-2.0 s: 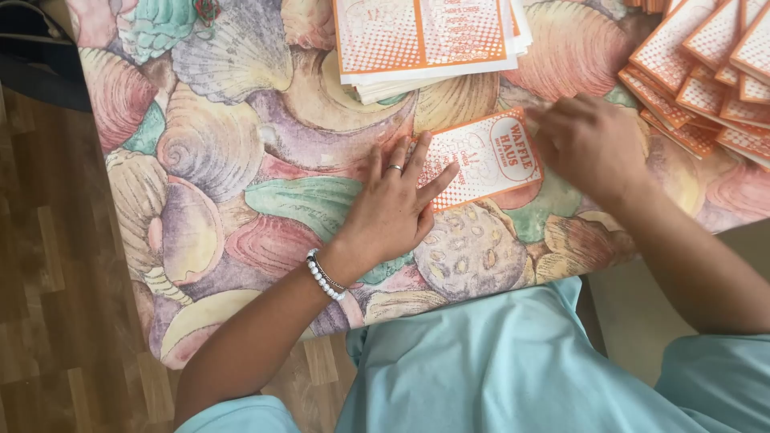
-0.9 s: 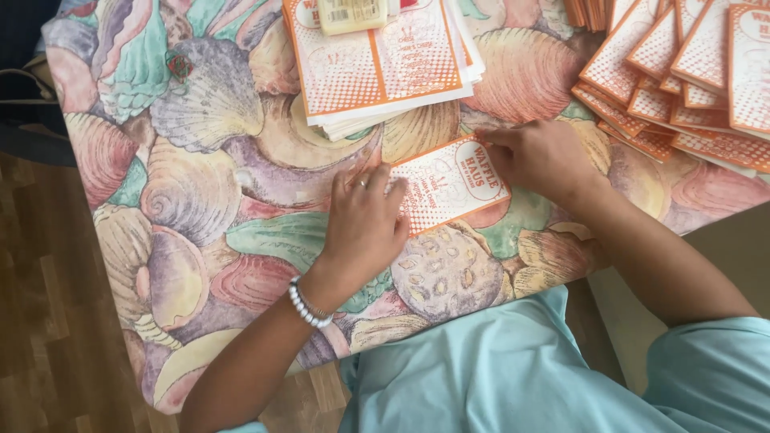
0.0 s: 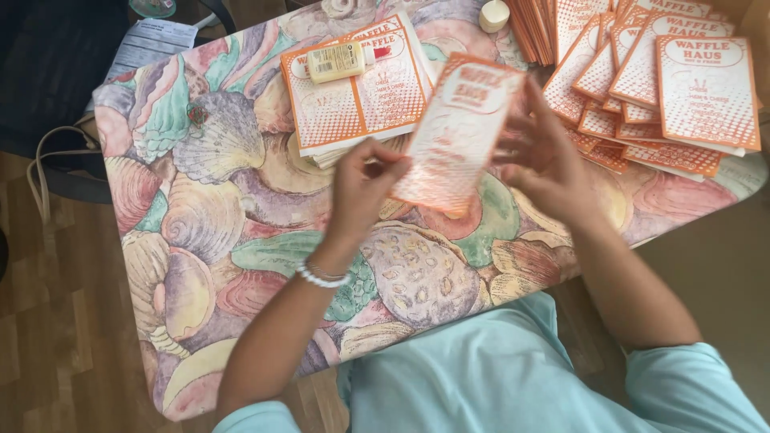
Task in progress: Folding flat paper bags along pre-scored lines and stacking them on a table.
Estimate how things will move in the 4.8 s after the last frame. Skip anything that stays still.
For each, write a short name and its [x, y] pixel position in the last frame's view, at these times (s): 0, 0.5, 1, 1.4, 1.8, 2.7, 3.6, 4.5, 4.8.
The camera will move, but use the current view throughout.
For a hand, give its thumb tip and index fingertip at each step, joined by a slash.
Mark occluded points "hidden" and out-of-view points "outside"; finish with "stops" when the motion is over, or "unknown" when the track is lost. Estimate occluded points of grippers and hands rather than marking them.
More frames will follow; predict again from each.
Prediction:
folded orange and white Waffle Haus paper bag: [461, 132] [693, 46] [620, 53] [620, 53] [620, 53] hidden hidden hidden hidden
two-panel Waffle Haus paper bag sheet: [356, 87] [356, 87] [350, 77] [348, 81] [350, 85] [345, 83] [344, 82] [358, 14] [291, 16]
small glue bottle with red tip: [339, 61] [339, 61] [339, 61] [339, 61] [339, 61] [339, 61] [339, 61] [300, 129] [328, 74]
left hand: [412, 165]/[402, 162] [356, 158]/[345, 125] [324, 140]/[328, 137] [319, 127]/[288, 111] [329, 144]/[304, 105] [323, 123]/[318, 122] [328, 126]/[323, 109] [291, 27]/[282, 41] [234, 15]/outside
right hand: [497, 170]/[532, 75] [637, 62]/outside [351, 139]/[348, 132] [345, 124]/[352, 121] [351, 103]/[367, 108] [338, 128]/[342, 125] [333, 124]/[338, 123] [328, 134]/[302, 120] [334, 89]/[346, 63]

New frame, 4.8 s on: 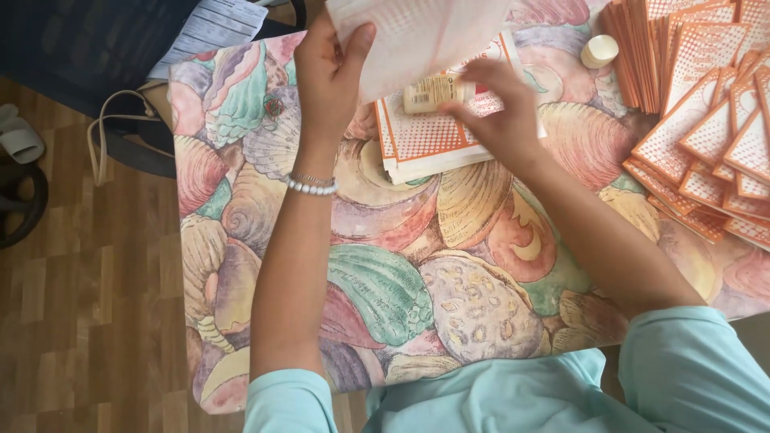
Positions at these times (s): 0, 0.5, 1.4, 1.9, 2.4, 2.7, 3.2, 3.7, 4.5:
two-panel Waffle Haus paper bag sheet: [419, 34] [451, 150] [457, 164] [454, 156] [456, 156] [460, 166] [458, 162] [456, 156] [458, 183]
left hand: [369, 27]/[363, 9] [364, 150]/[369, 145] [386, 188]/[390, 182] [382, 185]/[387, 181] [383, 184]/[384, 171] [387, 183]/[390, 175] [385, 182]/[383, 175] [384, 181]/[388, 177] [388, 206]/[398, 209]
right hand: [437, 111]/[456, 86] [475, 154]/[507, 133] [499, 172]/[522, 148] [509, 165]/[543, 115] [508, 168]/[529, 131] [506, 168]/[524, 145] [508, 166]/[522, 145] [507, 167]/[518, 150] [443, 136]/[445, 149]

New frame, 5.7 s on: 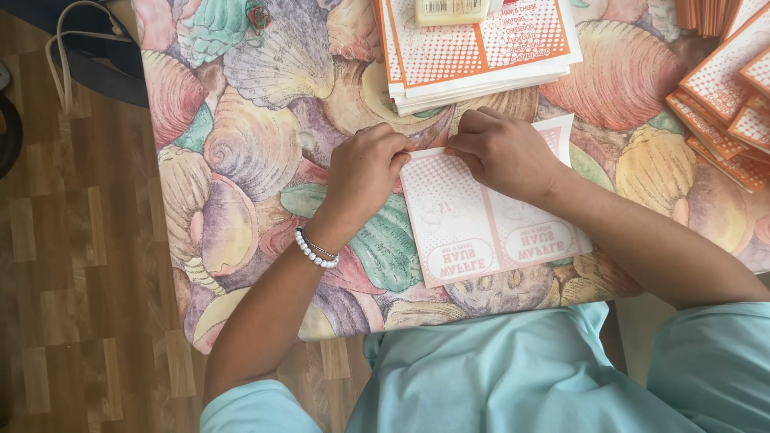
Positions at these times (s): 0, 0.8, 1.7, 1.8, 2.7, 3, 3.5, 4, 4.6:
two-panel Waffle Haus paper bag sheet: [488, 202] [486, 199] [472, 159] [482, 111] [471, 115] [467, 110] [466, 108] [462, 95] [449, 104]
left hand: [407, 158]/[412, 150] [401, 157]/[407, 160] [423, 160]/[419, 133] [402, 142]/[411, 125] [374, 143]/[380, 133] [373, 139]/[385, 137] [374, 137]/[382, 128] [373, 136]/[381, 136] [371, 135]/[378, 151]
right hand: [452, 149]/[453, 149] [472, 138]/[465, 145] [500, 90]/[486, 94] unknown

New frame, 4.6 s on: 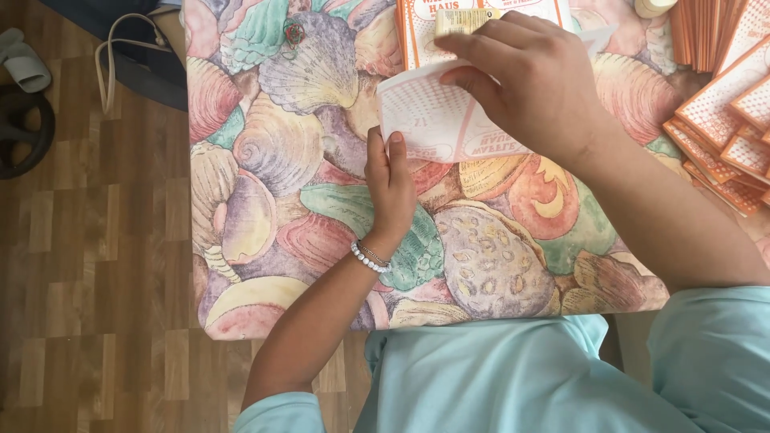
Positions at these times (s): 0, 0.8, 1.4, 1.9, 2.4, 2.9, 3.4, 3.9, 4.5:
two-panel Waffle Haus paper bag sheet: [469, 111] [483, 134] [487, 120] [486, 122] [482, 119] [482, 117] [485, 136] [499, 209] [503, 207]
left hand: [396, 137]/[401, 152] [395, 134]/[401, 139] [400, 136]/[409, 137] [405, 136]/[413, 132] [398, 140]/[407, 139] [401, 135]/[404, 150] [409, 158]/[413, 171] [409, 158]/[413, 152] [431, 159]/[436, 157]
right hand: [443, 68]/[446, 44] [554, 144]/[622, 14] [521, 147]/[540, 121] [528, 142]/[539, 125] [528, 146]/[538, 126] [510, 103]/[537, 55] [474, 75]/[478, 84] [478, 150]/[470, 145] [476, 150]/[471, 147]

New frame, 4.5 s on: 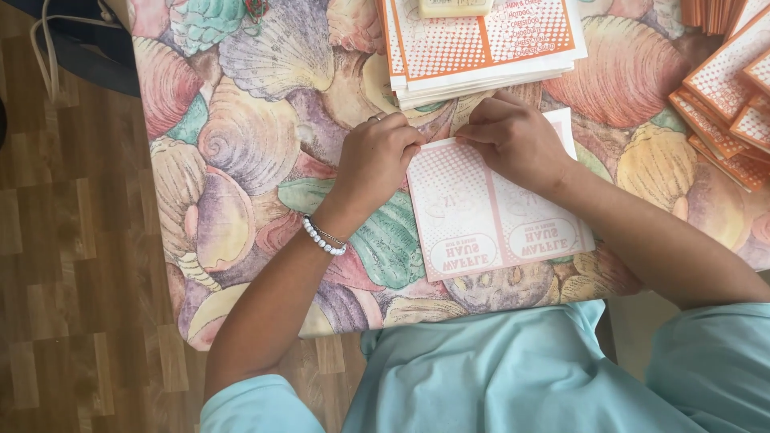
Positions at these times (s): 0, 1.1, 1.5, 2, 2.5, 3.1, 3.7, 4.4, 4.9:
left hand: [415, 150]/[421, 147] [408, 152]/[417, 149] [417, 153]/[439, 137] [423, 151]/[429, 146] [417, 153]/[442, 129] [408, 159]/[404, 162] [438, 188]/[447, 152] [449, 181]/[459, 148] [445, 167]/[474, 141]
right hand: [465, 137]/[458, 134] [478, 137]/[472, 139] [480, 148]/[458, 143] [489, 151]/[447, 143] [487, 151]/[445, 144] [481, 154]/[469, 154] [487, 153]/[488, 153] [524, 146]/[521, 145] [530, 142]/[495, 138]

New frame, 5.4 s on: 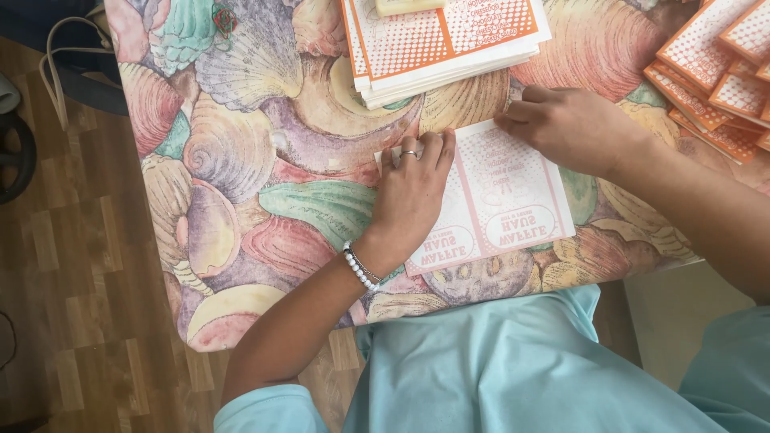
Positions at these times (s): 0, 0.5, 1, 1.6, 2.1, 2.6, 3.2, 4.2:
two-panel Waffle Haus paper bag sheet: [470, 195] [470, 195] [469, 194] [465, 196] [460, 199] [463, 197] [467, 197] [463, 134]
left hand: [429, 171]/[446, 131] [429, 161]/[461, 129] [432, 162]/[462, 130] [404, 172]/[418, 150] [388, 178]/[397, 151] [389, 175]/[397, 147] [416, 149]/[415, 139] [404, 139]/[411, 116]
right hand: [524, 126]/[502, 121] [523, 128]/[487, 122] [535, 122]/[521, 121] [510, 135]/[501, 133] [430, 154]/[428, 155] [500, 134]/[504, 139] [514, 128]/[512, 133] [633, 44]/[591, 49]

